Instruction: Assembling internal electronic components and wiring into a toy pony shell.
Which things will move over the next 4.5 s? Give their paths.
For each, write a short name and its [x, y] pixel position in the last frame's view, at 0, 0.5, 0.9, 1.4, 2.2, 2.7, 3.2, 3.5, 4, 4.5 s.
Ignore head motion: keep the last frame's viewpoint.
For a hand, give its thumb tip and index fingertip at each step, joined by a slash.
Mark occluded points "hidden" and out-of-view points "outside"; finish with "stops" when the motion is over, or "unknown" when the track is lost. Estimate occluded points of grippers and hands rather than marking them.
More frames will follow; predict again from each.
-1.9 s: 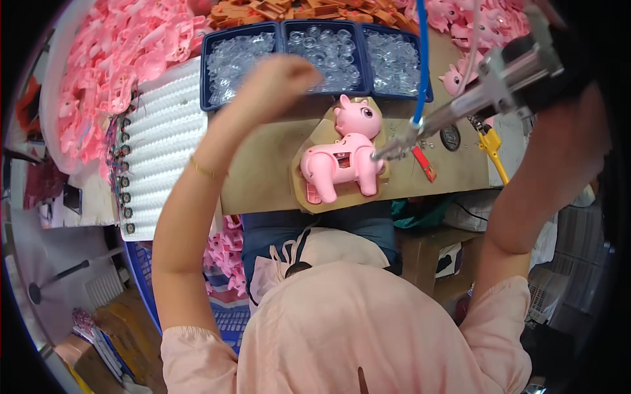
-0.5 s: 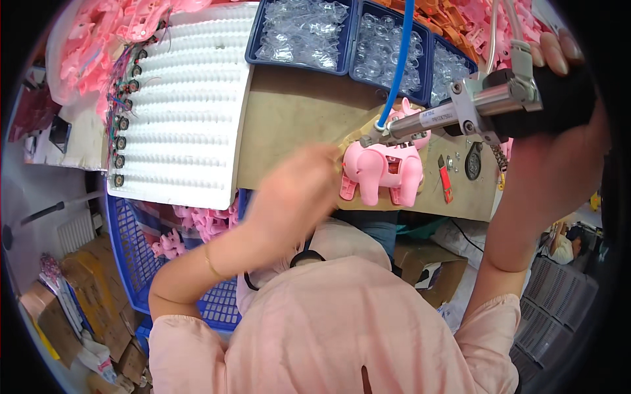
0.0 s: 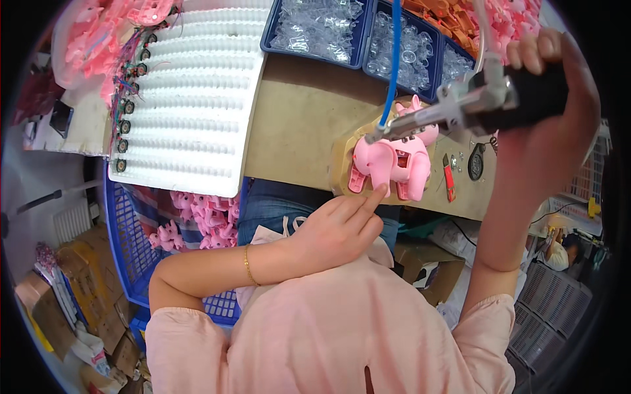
assembled pink toy pony: [396, 158] [396, 158] [396, 158] [400, 153] [389, 152] [394, 146] [393, 152] [373, 161] [346, 185] [363, 158]
black and silver power screwdriver: [498, 100] [524, 158] [517, 127] [485, 25] stops
small clear plastic part: hidden hidden hidden hidden hidden hidden hidden [444, 82] [462, 94] [396, 194]
left hand: [360, 226]/[357, 224] [365, 228]/[362, 229] [361, 231]/[361, 229] [389, 155]/[388, 133] [374, 176]/[390, 137] [374, 186]/[387, 156] [384, 183]/[411, 143] [373, 181]/[376, 139] [346, 200]/[365, 186] [373, 195]/[363, 160]

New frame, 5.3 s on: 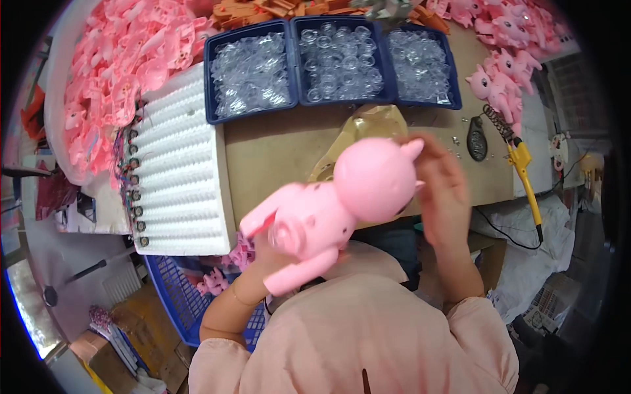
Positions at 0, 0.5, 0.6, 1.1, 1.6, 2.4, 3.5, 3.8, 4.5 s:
assembled pink toy pony: [327, 212] [340, 243] [334, 226] [234, 275] hidden hidden hidden hidden hidden
pink pony half shell: hidden hidden hidden hidden hidden hidden outside [526, 134] [378, 162]
orange motor gearbox: hidden hidden hidden hidden hidden hidden outside [255, 9] [332, 194]
left hand: [335, 235]/[327, 200] [329, 245]/[328, 220] [328, 238]/[326, 210] [218, 281]/[235, 260] [186, 268]/[197, 238] [267, 8]/outside outside [251, 35]/[243, 13] [312, 229]/[312, 192]
right hand: [420, 178]/[402, 142] [442, 182]/[386, 185] [425, 165]/[387, 151] [394, 271]/[390, 226] [510, 108]/[518, 94] [504, 1]/[509, 7] outside [532, 106]/[508, 88] [371, 207]/[371, 160]

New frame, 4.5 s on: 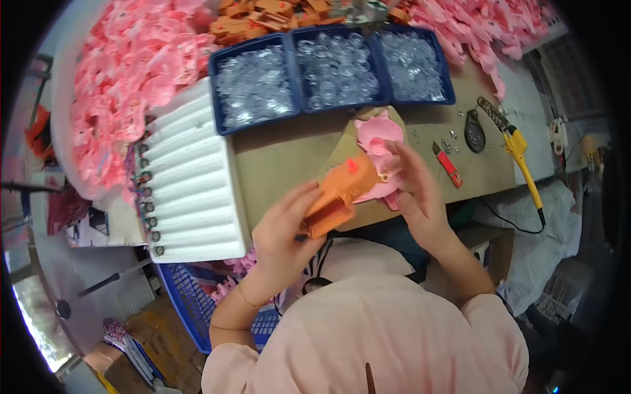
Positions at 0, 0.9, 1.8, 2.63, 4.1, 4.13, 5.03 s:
orange motor gearbox: [340, 194] [323, 178] [349, 193] [356, 190] [366, 196] [368, 196] [352, 190]
small metal battery contact: hidden hidden [447, 140] [373, 184] [389, 207] [391, 207] hidden
left hand: [324, 228]/[322, 192] [322, 184]/[317, 164] [342, 199]/[342, 183] [330, 191]/[360, 187] [365, 207]/[366, 179] [367, 208]/[365, 180] [353, 208]/[341, 174]
right hand: [376, 203]/[373, 160] [465, 162]/[464, 155] [450, 145]/[450, 138] [386, 186]/[378, 176] [388, 204]/[392, 190] [389, 206]/[393, 191] [388, 184]/[389, 173]

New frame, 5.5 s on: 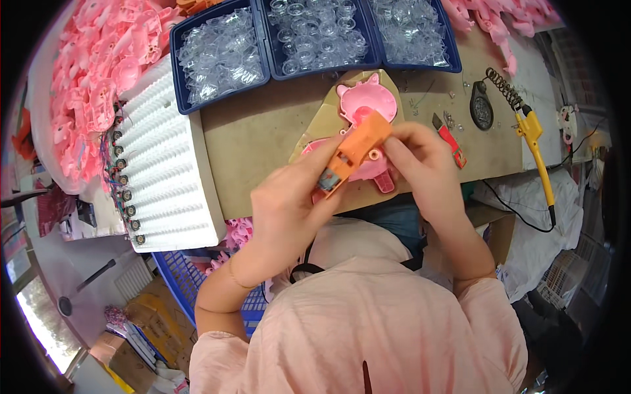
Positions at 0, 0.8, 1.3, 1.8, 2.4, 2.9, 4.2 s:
wire harness with speaker and circuit board: hidden hidden [104, 156] [93, 221] [289, 167] [306, 173] [299, 175]
left hand: [335, 184]/[332, 135] [209, 167]/[204, 154] [108, 164]/[105, 169] [71, 207]/[69, 171] [270, 199]/[265, 175] [293, 186]/[296, 173] [282, 170]/[289, 162]
right hand: [385, 147]/[384, 146] [443, 150]/[437, 127] [271, 249]/[250, 240] [244, 230]/[225, 221] [338, 196]/[318, 169] [317, 174]/[314, 163] [312, 178]/[315, 170]

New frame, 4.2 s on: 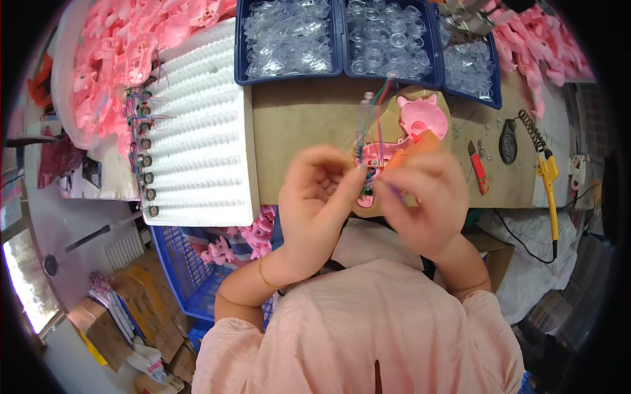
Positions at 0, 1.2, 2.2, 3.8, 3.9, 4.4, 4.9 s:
wire harness with speaker and circuit board: [367, 175] [339, 158] [338, 160] [336, 159] [337, 158] [350, 150] [350, 145]
yellow soldering gun: [548, 169] [544, 221] [440, 255] [444, 252] [447, 252] [465, 237] [460, 232]
left hand: [351, 167]/[356, 160] [361, 204]/[367, 198] [376, 195]/[373, 193] [379, 194]/[375, 192] [378, 195]/[376, 191] [386, 188]/[383, 183] [385, 183]/[378, 184]
right hand: [379, 180]/[387, 173] [553, 233]/[565, 220] [433, 292]/[461, 273] [437, 285]/[457, 247] [439, 287]/[455, 243] [463, 280]/[494, 251] [458, 276]/[488, 246]

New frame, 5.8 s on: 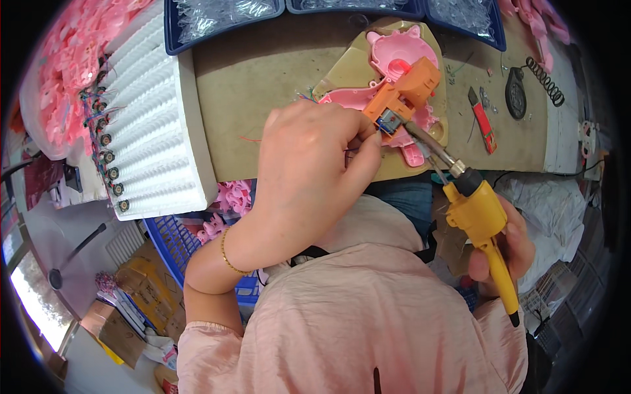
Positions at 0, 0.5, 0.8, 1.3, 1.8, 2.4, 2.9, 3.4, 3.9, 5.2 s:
wire harness with speaker and circuit board: [308, 98] [316, 130] [316, 130] [320, 133] [306, 171] [309, 146] [312, 150] [337, 142] [336, 147] [342, 144]
yellow soldering gun: [476, 212] [511, 187] [520, 200] [514, 190] [517, 190] [521, 192] [517, 188] [468, 225] [457, 223] [463, 223]
left hand: [370, 143]/[360, 144] [282, 151]/[294, 141] [270, 110]/[280, 103] [307, 128]/[293, 131] [282, 165]/[292, 149] [241, 159]/[231, 128] [317, 132]/[311, 121] [365, 151]/[362, 141] [361, 155]/[358, 146] [367, 149]/[364, 142]
right hand: [473, 276]/[511, 230] [511, 240]/[538, 198] [520, 243]/[546, 214] [514, 236]/[539, 203] [514, 239]/[539, 204] [522, 232]/[541, 206] [521, 230]/[540, 200] [463, 280]/[507, 235] [448, 264]/[487, 238] [449, 275]/[491, 240]

